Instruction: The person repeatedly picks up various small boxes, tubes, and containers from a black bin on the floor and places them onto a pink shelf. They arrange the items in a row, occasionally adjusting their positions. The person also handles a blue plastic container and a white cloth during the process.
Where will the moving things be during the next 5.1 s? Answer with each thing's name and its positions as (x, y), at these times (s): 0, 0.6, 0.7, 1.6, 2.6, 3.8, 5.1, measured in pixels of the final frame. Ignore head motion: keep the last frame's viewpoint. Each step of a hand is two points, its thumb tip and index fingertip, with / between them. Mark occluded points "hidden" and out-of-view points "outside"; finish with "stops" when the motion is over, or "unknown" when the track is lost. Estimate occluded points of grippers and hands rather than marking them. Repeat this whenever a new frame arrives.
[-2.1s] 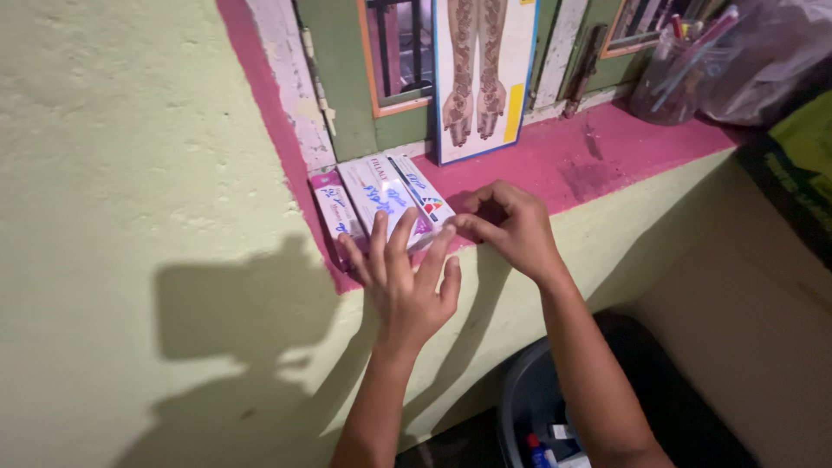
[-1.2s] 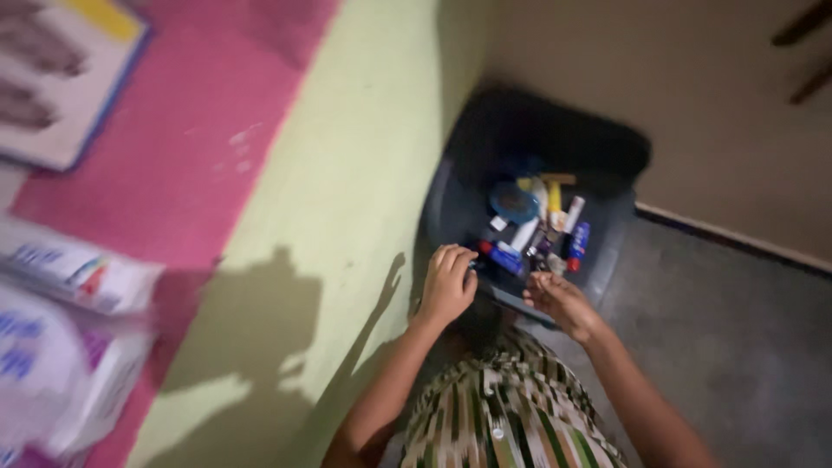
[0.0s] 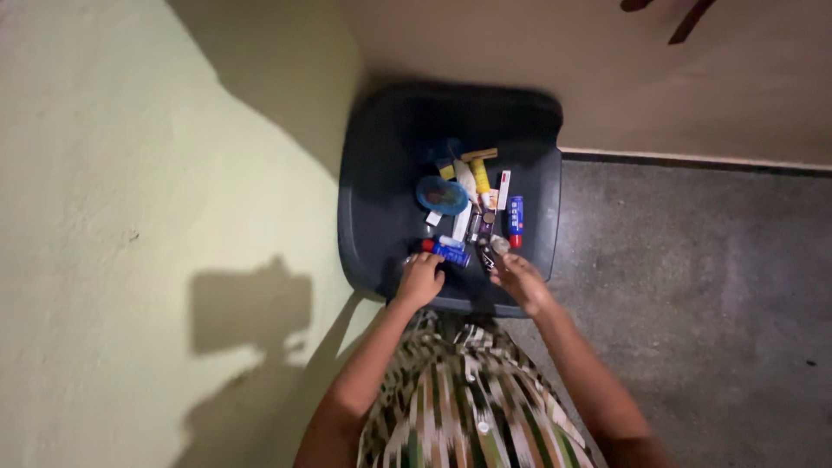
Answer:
small white carton with orange and blue print: (433, 217) (433, 217) (433, 217) (455, 233) (375, 294) (209, 424) outside
left hand: (441, 272)/(440, 260) (447, 246)/(444, 240) (450, 242)/(446, 236) (463, 239)/(449, 235) (385, 309)/(347, 282) outside outside
right hand: (506, 256)/(503, 257) (489, 255)/(487, 257) (493, 256)/(489, 257) (500, 254)/(494, 253) (372, 290)/(359, 273) outside/(179, 461) outside

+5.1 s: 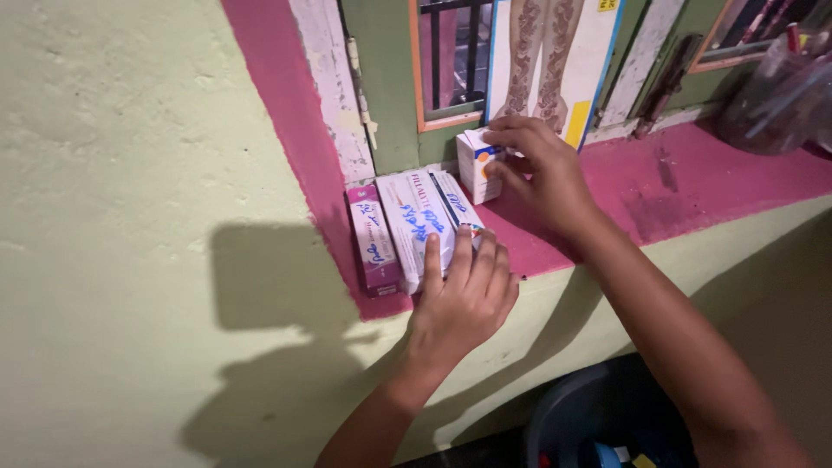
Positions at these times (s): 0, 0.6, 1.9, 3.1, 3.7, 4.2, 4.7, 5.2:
small white carton with orange and blue print: (478, 165) (478, 157) (475, 148) (472, 146) (468, 142) (461, 146) (461, 146) hidden
left hand: (512, 275)/(494, 246) (514, 269)/(498, 242) (513, 273)/(498, 245) (506, 286)/(498, 258) (501, 292)/(495, 271) (508, 296)/(488, 263) (498, 314)/(497, 288) outside/(603, 463)
right hand: (492, 166)/(488, 137) (491, 166)/(492, 126) (479, 190)/(497, 143) (477, 191)/(509, 171) (476, 189)/(520, 178) (508, 173)/(546, 181) (551, 249)/(580, 283) outside

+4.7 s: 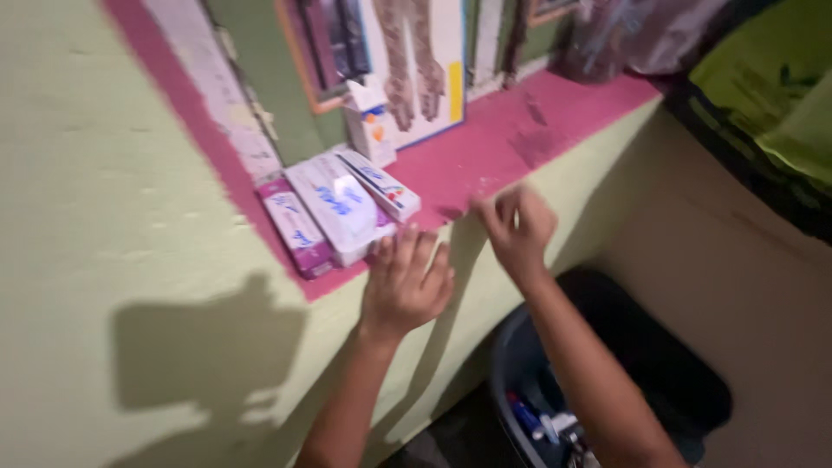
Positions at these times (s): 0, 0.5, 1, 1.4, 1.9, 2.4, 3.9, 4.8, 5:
blue plastic container: (572, 395) (572, 395) (572, 395) (572, 395) (572, 395) (585, 405) (601, 405) (601, 405) (590, 410)
blue bottle with red cap: (524, 415) (524, 415) (524, 415) (524, 415) (524, 415) (524, 415) (524, 415) (534, 438) (532, 440)
left hand: (447, 268)/(439, 246) (557, 386)/(565, 373) (570, 454)/(577, 433) (565, 458)/(570, 442) (589, 464)/(594, 453) (603, 441)/(603, 435) (597, 451)/(600, 439) outside/(624, 455) (607, 465)/(612, 458)
right hand: (475, 199)/(506, 220) (621, 466)/outside outside outside outside outside (561, 466)/(563, 455) (562, 461)/(569, 451) (554, 461)/(558, 452)

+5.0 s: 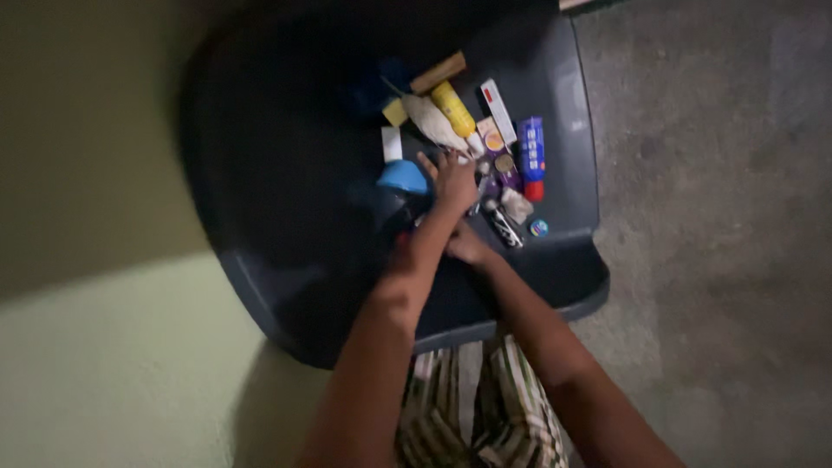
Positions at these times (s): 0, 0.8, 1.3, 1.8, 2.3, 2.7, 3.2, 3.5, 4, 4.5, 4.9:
long white medicine box: hidden (443, 267) outside outside hidden hidden hidden hidden hidden hidden hidden
blue bottle with red cap: (408, 248) (400, 299) (394, 338) (394, 338) (394, 338) hidden hidden hidden hidden hidden hidden
left hand: (474, 183)/(473, 165) (462, 316)/(433, 270) outside outside unknown
right hand: (438, 243)/(435, 222) (473, 424)/(455, 383) outside unknown

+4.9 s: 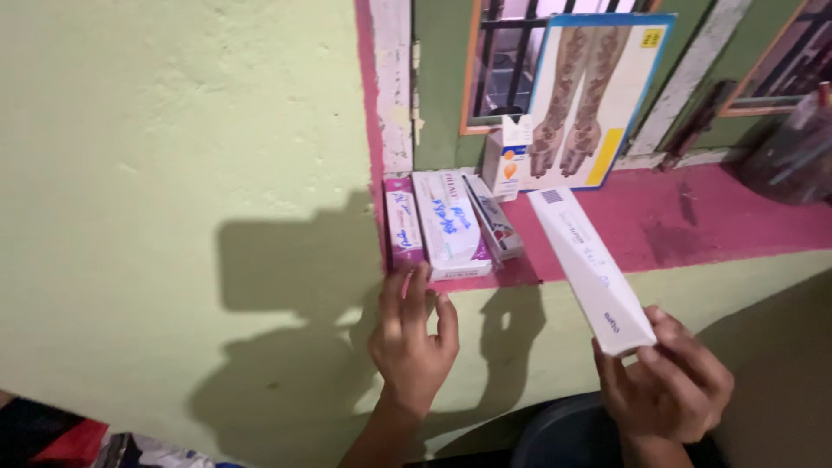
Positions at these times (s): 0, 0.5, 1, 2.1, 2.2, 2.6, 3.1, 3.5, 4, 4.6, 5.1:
long white medicine box: (591, 270) (502, 264) (489, 254) (497, 250) (497, 251) (488, 245) (447, 247) (407, 271) (391, 239) stops
purple and white cream box: (404, 224) (404, 224) (404, 208) (394, 208) (395, 208) (388, 214) (314, 299) (324, 310) (339, 291) (376, 281) (420, 275)
left hand: (437, 293)/(421, 262) (423, 304)/(406, 257) (404, 276)/(391, 225) (402, 260)/(395, 233) (404, 254)/(401, 234) (405, 248)/(398, 214) (299, 365)/(248, 373) (314, 385)/(288, 402) (332, 369)/(315, 376) (373, 360)/(372, 355) (416, 354)/(424, 342)
right hand: (599, 335)/(647, 344) (518, 327)/(558, 332) (508, 309)/(550, 309) (519, 305)/(561, 306) (518, 305)/(560, 307) (514, 300)/(553, 302) (465, 306)/(489, 300) (403, 297)/(417, 290) (400, 298)/(404, 285) (476, 255)/(490, 231) (477, 268)/(487, 233)

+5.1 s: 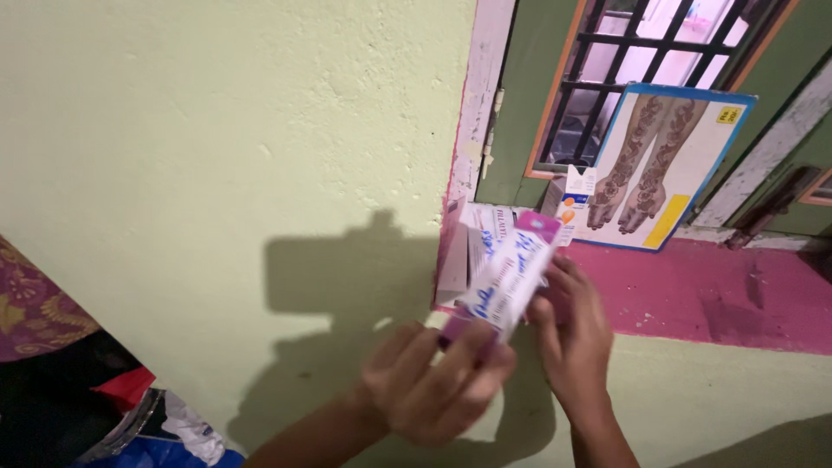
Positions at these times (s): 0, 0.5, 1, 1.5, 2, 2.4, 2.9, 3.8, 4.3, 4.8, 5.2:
purple and white cream box: (507, 281) (613, 319) (674, 260) (674, 292) (674, 292) (674, 292) (674, 292) (678, 284) (675, 282) (666, 300) (666, 300)
left hand: (483, 355)/(495, 343) (588, 390)/(614, 384) (562, 356)/(572, 335) (512, 336)/(516, 326) (520, 322)/(527, 302) (522, 318)/(527, 295) (563, 335)/(564, 315) (626, 320)/(636, 299) (551, 392)/(554, 389) (473, 327)/(430, 314) (480, 322)/(441, 285)
right hand: (540, 296)/(554, 266) (648, 303)/(659, 257) (668, 241)/(699, 187) (562, 248)/(592, 217) (557, 251)/(578, 242) (552, 250)/(574, 246) (571, 245)/(585, 226) (663, 310)/(689, 296) (667, 313)/(692, 299) (562, 237)/(616, 203) (548, 227)/(593, 200)

